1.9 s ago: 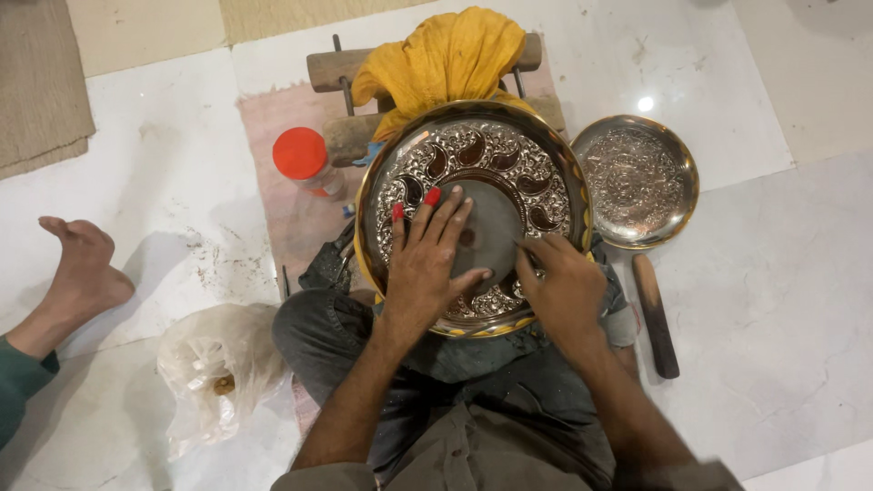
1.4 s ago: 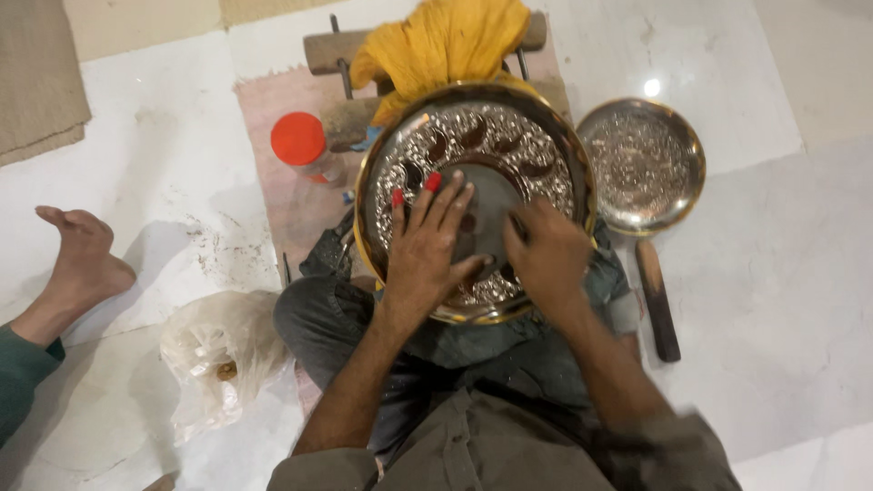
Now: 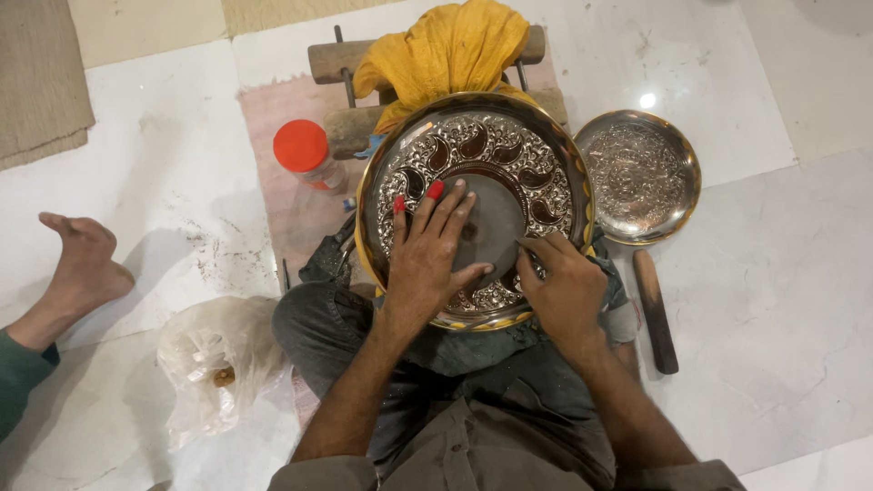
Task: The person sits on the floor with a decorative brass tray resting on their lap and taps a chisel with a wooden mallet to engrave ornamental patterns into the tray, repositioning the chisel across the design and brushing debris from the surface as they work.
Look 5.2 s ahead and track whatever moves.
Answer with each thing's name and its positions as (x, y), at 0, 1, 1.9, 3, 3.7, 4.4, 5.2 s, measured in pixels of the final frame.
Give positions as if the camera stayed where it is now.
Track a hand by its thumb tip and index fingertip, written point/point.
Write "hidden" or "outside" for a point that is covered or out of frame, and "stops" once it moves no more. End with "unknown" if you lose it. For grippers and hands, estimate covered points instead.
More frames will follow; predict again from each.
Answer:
small engraving chisel: (531, 255) (512, 222) (533, 256) (530, 259) (524, 245) (509, 224) (520, 236)
right hand: (513, 234)/(514, 222) (504, 219)/(507, 211) (515, 244)/(519, 234) (513, 242)/(516, 230) (509, 232)/(511, 222) (498, 220)/(503, 209) (505, 231)/(508, 220)

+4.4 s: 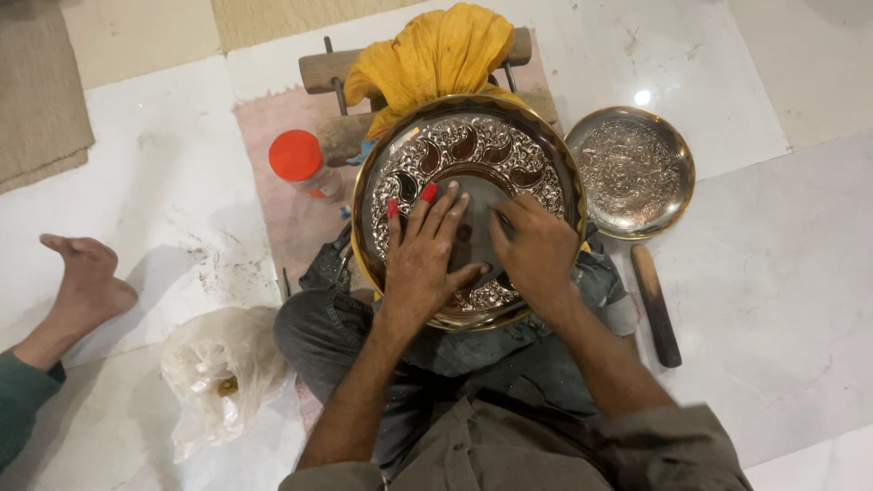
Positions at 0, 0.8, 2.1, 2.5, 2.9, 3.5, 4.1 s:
small engraving chisel: (503, 222) (515, 235) (513, 237) (509, 227) (501, 217) (523, 253) (495, 207)
right hand: (493, 219)/(497, 208) (501, 229)/(503, 219) (500, 228)/(507, 223) (499, 225)/(503, 214) (494, 222)/(500, 212) (503, 235)/(505, 224) (494, 218)/(498, 209)

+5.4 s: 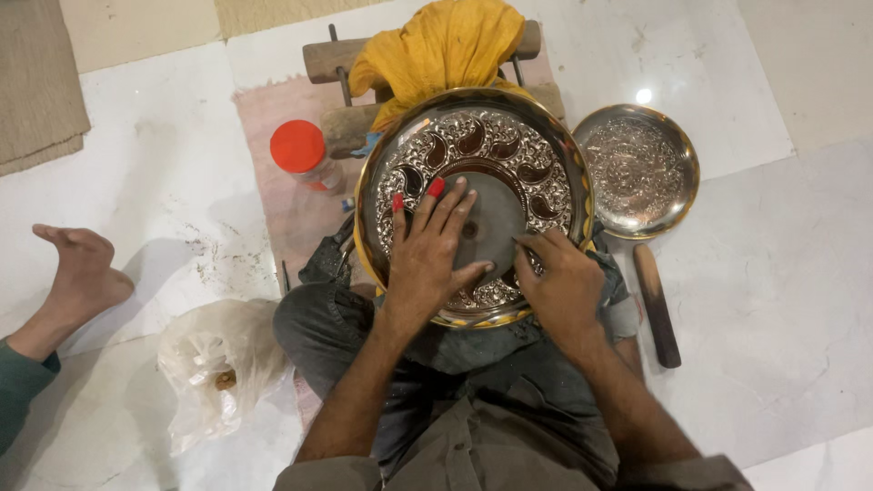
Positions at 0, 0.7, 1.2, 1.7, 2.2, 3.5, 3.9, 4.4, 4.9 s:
grey metal disc: (471, 229) (469, 227) (468, 226) (467, 226) (467, 227) (468, 235) (485, 259) (235, 196) (285, 153)
small engraving chisel: (529, 254) (525, 243) (526, 246) (500, 202) (520, 238) (537, 285) (533, 283) (587, 291) (586, 304)
left hand: (487, 273)/(470, 192) (485, 270)/(469, 192) (482, 269)/(468, 188) (483, 270)/(469, 189) (482, 270)/(468, 192) (490, 274)/(444, 176) (474, 237)/(452, 217) (192, 204)/(183, 207) (254, 143)/(254, 155)
right hand: (509, 233)/(511, 222) (510, 230)/(511, 219) (511, 229)/(514, 223) (498, 214)/(505, 206) (506, 226)/(508, 215) (517, 283)/(528, 259) (518, 282)/(529, 264) (571, 275)/(569, 261) (569, 288)/(567, 274)

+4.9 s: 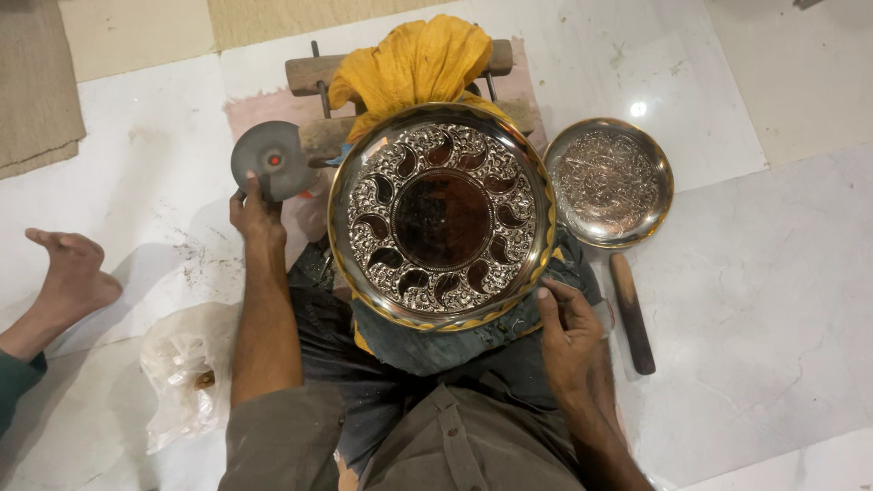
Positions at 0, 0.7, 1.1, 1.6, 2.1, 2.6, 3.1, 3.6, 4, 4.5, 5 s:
small engraving chisel: (561, 311) (493, 326) (494, 298) (468, 273) (499, 270) (421, 202) (421, 213) (375, 192) (384, 225) (447, 236) (488, 233)
wooden mallet stick: (632, 314) (632, 314) (632, 314) (632, 314) (632, 314) (631, 309) (673, 315) (591, 221) (574, 137) (545, 134) (537, 228)
left hand: (242, 151)/(243, 163) (448, 254)/(446, 231) (485, 296)/(488, 283) (459, 252)/(462, 263) (478, 271)/(492, 252) (437, 232)/(443, 224) (433, 244)/(435, 225) (395, 209)/(384, 185) (407, 243)/(395, 227) (464, 266)/(457, 242) (493, 257)/(484, 223)
right hand: (544, 294)/(544, 281) (489, 304)/(468, 301) (502, 306)/(491, 295) (479, 287)/(475, 278) (487, 273)/(512, 256) (612, 312)/(658, 307) (665, 310)/(645, 304) (550, 261)/(567, 251) (546, 193)/(563, 180) (533, 179)/(559, 157) (567, 267)/(556, 216)

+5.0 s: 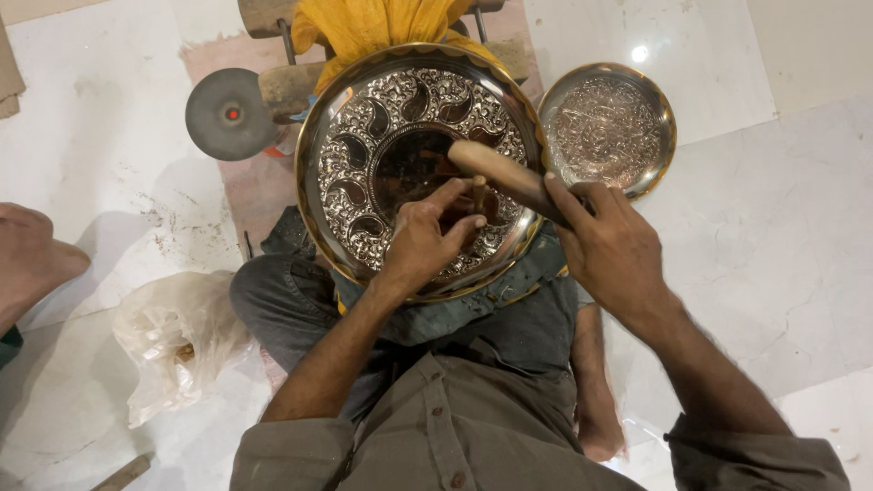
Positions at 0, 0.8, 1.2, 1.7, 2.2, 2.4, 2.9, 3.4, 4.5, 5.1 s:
small engraving chisel: (477, 194) (482, 192) (487, 191) (496, 191) (504, 197) (503, 196) (504, 201) (491, 200) (483, 200) (470, 203)
wooden mallet stick: (529, 188) (551, 176) (559, 194) (576, 213) (591, 220) (588, 220) (603, 208) (565, 207) (549, 189) (535, 168)
left hand: (482, 220)/(473, 183) (482, 219)/(481, 178) (488, 220)/(496, 182) (489, 222)/(503, 188) (490, 224)/(509, 193) (488, 224)/(508, 192) (487, 224)/(507, 193) (483, 224)/(498, 190) (480, 226)/(482, 188) (476, 227)/(470, 189)
right hand: (560, 230)/(550, 176) (582, 229)/(579, 170) (594, 239)/(584, 187) (602, 255)/(600, 208) (608, 265)/(619, 215) (608, 263)/(616, 214) (612, 257)/(625, 203) (604, 251)/(591, 203) (597, 227)/(574, 183) (587, 208)/(566, 155)

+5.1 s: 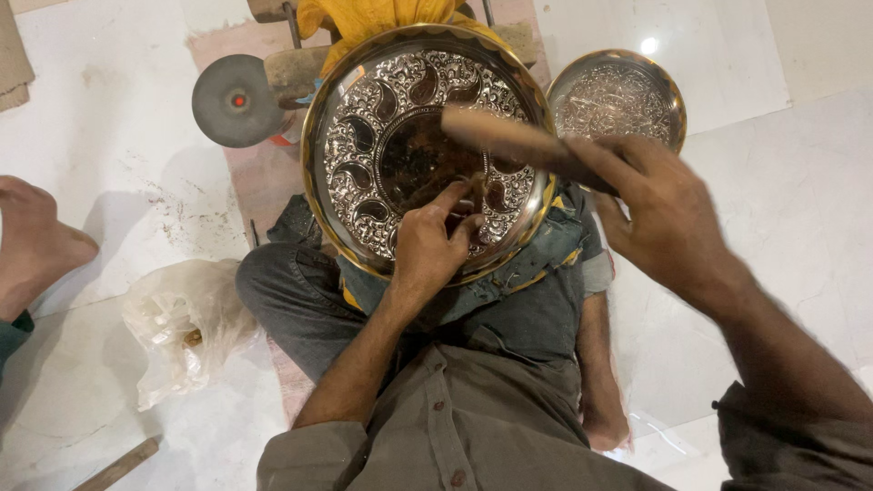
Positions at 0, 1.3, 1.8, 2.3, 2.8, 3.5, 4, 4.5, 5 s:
small engraving chisel: (476, 191) (457, 211) (453, 206) (472, 169) (520, 191) (521, 192) (512, 186) (510, 178) (507, 178)
wooden mallet stick: (543, 153) (549, 172) (527, 163) (555, 186) (598, 226) (593, 233) (593, 221) (603, 197) (589, 189)
left hand: (482, 216)/(476, 177) (475, 224)/(458, 194) (473, 224)/(457, 205) (472, 195)/(472, 158) (481, 206)/(530, 182) (486, 206)/(529, 185) (492, 209)/(517, 179) (485, 201)/(509, 174) (487, 202)/(513, 168)
right hand: (595, 195)/(574, 141) (577, 191)/(527, 163) (561, 189)/(521, 149) (603, 225)/(582, 173) (603, 273)/(623, 230) (594, 274)/(610, 232) (602, 262)/(616, 215) (608, 243)/(624, 191) (600, 239)/(611, 189)

